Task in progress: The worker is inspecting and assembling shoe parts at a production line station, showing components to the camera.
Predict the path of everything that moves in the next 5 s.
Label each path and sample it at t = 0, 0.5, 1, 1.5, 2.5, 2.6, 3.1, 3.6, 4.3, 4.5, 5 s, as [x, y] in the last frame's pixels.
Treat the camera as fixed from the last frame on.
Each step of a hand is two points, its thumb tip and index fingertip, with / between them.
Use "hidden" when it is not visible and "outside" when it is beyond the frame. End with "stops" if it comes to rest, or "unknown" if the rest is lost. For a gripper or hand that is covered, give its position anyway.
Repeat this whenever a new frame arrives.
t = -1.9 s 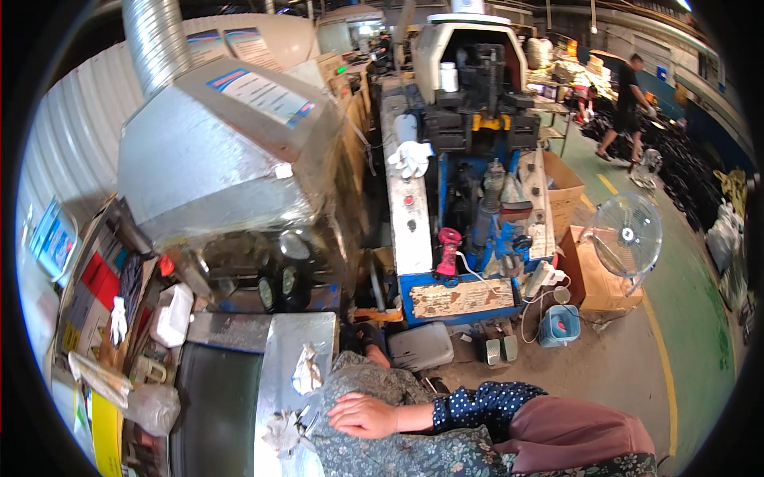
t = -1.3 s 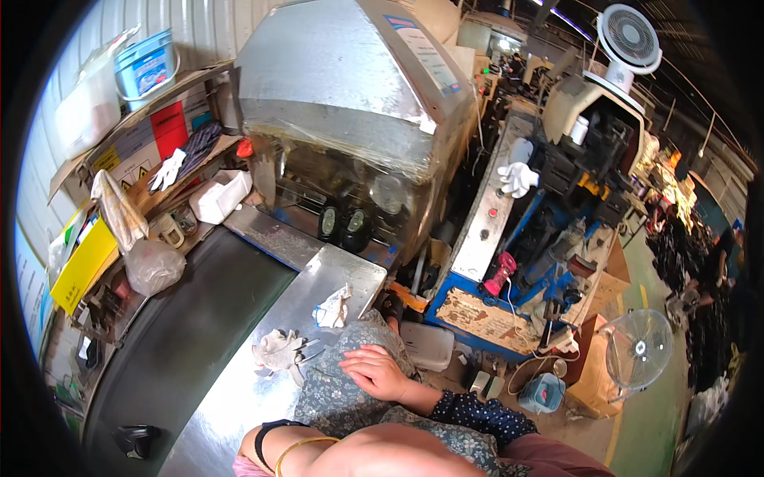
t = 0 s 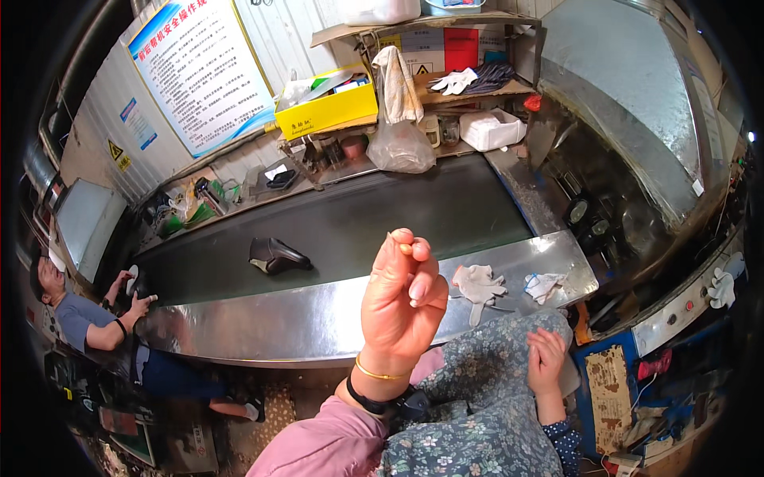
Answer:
black leather shoe with white insole: [281, 255] [281, 255] [281, 255] [281, 255] [287, 248] [259, 256] [386, 253] [543, 379] [553, 371] stops
left hand: [382, 243]/[401, 233] outside outside outside [323, 254]/[294, 266] [296, 256]/[288, 268] [374, 318]/[382, 299] [542, 320]/[551, 319] [552, 330]/[558, 306] [548, 339]/[553, 313] [542, 346]/[549, 321]
right hand: [534, 346]/[530, 344] [532, 344]/[529, 342] [547, 307]/[545, 307] [538, 307]/[540, 305] [537, 310]/[539, 307] [522, 300]/[524, 298] [525, 309]/[532, 290] [526, 355]/[540, 336] [559, 368]/[555, 361] [572, 366]/[551, 349] [531, 367]/[534, 366]

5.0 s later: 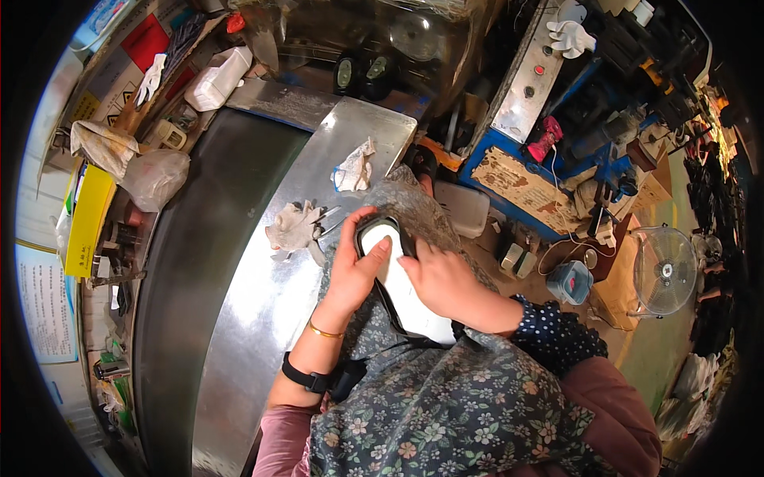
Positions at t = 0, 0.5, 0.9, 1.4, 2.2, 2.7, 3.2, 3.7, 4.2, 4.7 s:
black leather shoe with white insole: [403, 281] [391, 273] [389, 282] [389, 295] [381, 307] [383, 310] [379, 306] [375, 320] [464, 323] [337, 181]
left hand: [389, 241]/[375, 211] [345, 231]/[359, 212] [365, 279]/[363, 253] [371, 289]/[366, 282] [348, 188]/[389, 194] [395, 221]/[389, 211] [394, 223]/[400, 204] [399, 215]/[401, 196] [477, 338]/[499, 292] [289, 300]/[272, 286]
right hand: [400, 266]/[408, 255] [407, 266]/[409, 228] [403, 268]/[410, 225] [402, 286]/[419, 237] [417, 280]/[420, 233] [395, 209]/[369, 209] [409, 205]/[382, 217] [409, 217]/[391, 198] [518, 252]/[480, 219] [440, 143]/[413, 152]

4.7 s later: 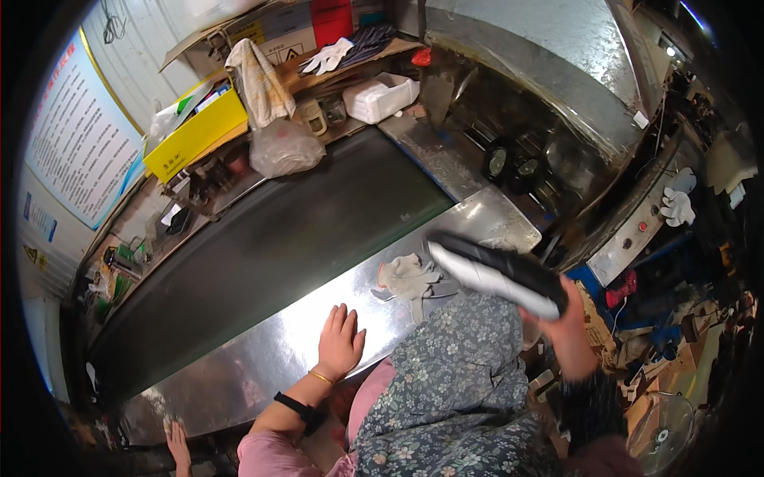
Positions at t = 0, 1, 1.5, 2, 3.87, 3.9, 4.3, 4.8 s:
black leather shoe with white insole: [495, 274] hidden hidden hidden [477, 129] stops
left hand: [364, 335]/[355, 315] [370, 326]/[359, 306] [371, 325]/[359, 304] [366, 328]/[355, 307] [389, 413]/[385, 408] [388, 419]/[384, 414] [382, 395]/[378, 389] [379, 390]/[375, 384]
right hand: [566, 275]/[541, 271] [461, 310]/[445, 291] [456, 305]/[445, 286] [448, 305]/[441, 285] [462, 319]/[463, 319] [461, 323]/[463, 322] [463, 319]/[465, 318] [467, 317]/[468, 315]

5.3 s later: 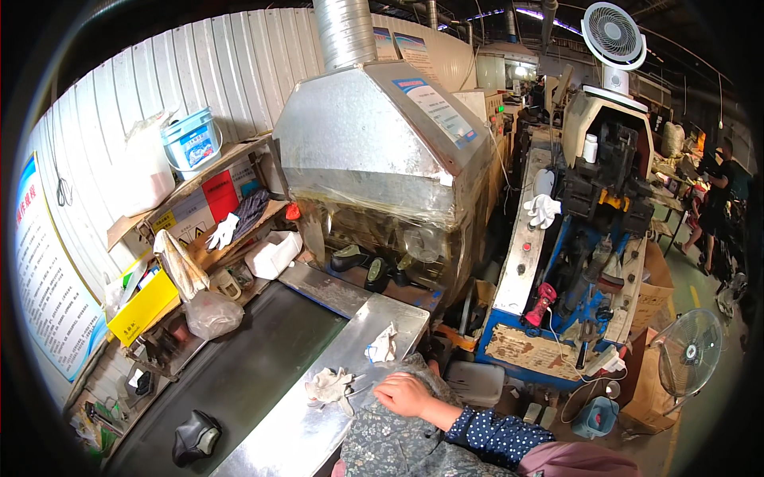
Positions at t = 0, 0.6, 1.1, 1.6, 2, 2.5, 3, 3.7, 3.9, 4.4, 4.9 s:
black leather shoe with white insole: [196, 438] [196, 438] [196, 438] [196, 438] [196, 438] [196, 438] [196, 438] [196, 438] [196, 438] [196, 438] [230, 412]
left hand: [347, 467]/[343, 464] outside outside outside outside [231, 419]/[243, 411] [235, 444]/[239, 428] outside outside [290, 412]/[293, 404] [226, 438]/[201, 431]

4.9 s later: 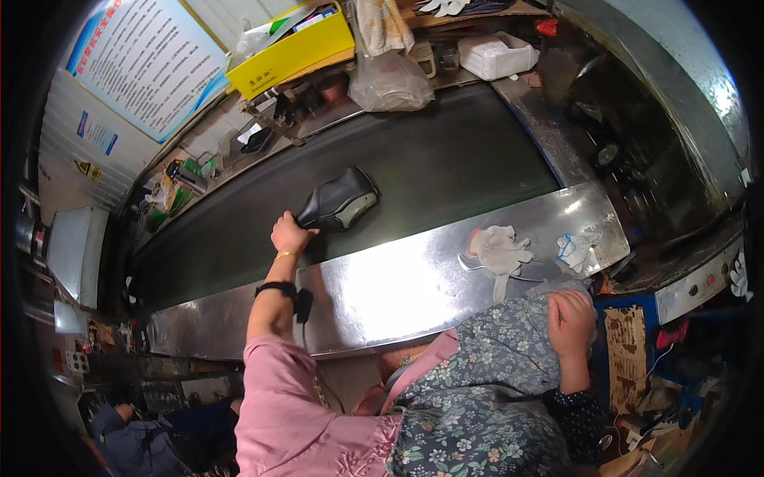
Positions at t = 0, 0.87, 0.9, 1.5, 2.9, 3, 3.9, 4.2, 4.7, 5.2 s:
black leather shoe with white insole: [338, 202] [570, 405] [571, 403] [575, 372] [551, 368] [553, 371] [557, 385] [554, 383] [550, 386] [564, 420]
left hand: [317, 234]/[291, 217] [554, 326]/[564, 339] [563, 322]/[566, 340] [579, 335]/[588, 298] [537, 356]/[538, 320] [540, 355]/[541, 318] [576, 327]/[582, 312] [574, 327]/[577, 308] [573, 350]/[581, 304] [528, 326]/[531, 305]
right hand: [555, 300]/[554, 299] [568, 394]/[601, 356] [560, 396]/[590, 358] [572, 366]/[569, 380] [546, 379]/[571, 358] [551, 379]/[579, 356] [597, 323]/[578, 312] [593, 329]/[580, 310] [585, 322]/[576, 307] [606, 437]/[595, 425]

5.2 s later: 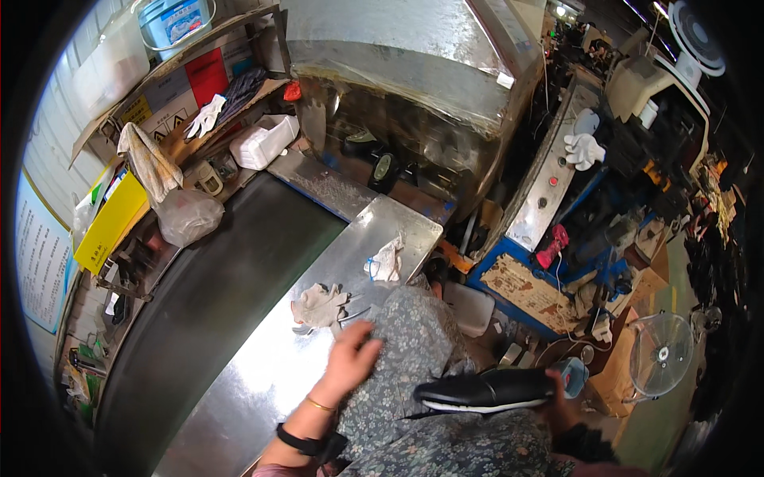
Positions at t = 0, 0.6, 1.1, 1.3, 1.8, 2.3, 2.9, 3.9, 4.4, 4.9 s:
black leather shoe with white insole: [487, 391] [420, 188] stops
left hand: [379, 346]/[372, 329] [340, 351]/[331, 329] [339, 344]/[327, 323] [311, 379]/[296, 364] [365, 475]/[364, 470] [347, 446]/[332, 429] [351, 419]/[346, 413] [345, 438]/[339, 432] [244, 421]/[250, 411] unknown
right hand: [550, 372]/[532, 370] [373, 269]/[367, 252] [371, 370]/[368, 367] stops

